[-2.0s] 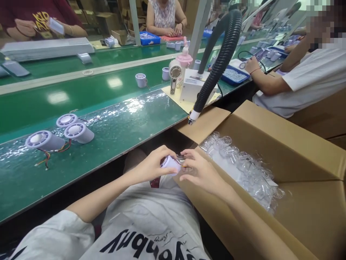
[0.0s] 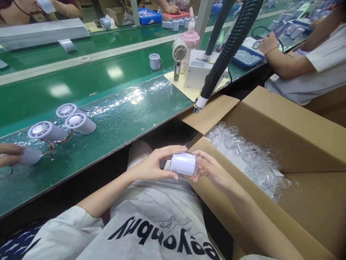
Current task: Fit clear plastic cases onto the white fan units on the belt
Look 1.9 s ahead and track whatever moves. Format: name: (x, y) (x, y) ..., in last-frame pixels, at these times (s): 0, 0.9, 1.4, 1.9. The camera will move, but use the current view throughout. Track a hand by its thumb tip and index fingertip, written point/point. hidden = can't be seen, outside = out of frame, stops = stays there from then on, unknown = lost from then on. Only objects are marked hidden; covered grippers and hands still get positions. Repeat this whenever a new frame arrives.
left hand: (178, 182)/(189, 149) (179, 180)/(187, 152) (178, 181)/(187, 151) (179, 177)/(185, 158)
right hand: (194, 157)/(190, 159) (194, 150)/(181, 172) (190, 179)/(187, 157) (187, 180)/(180, 160)

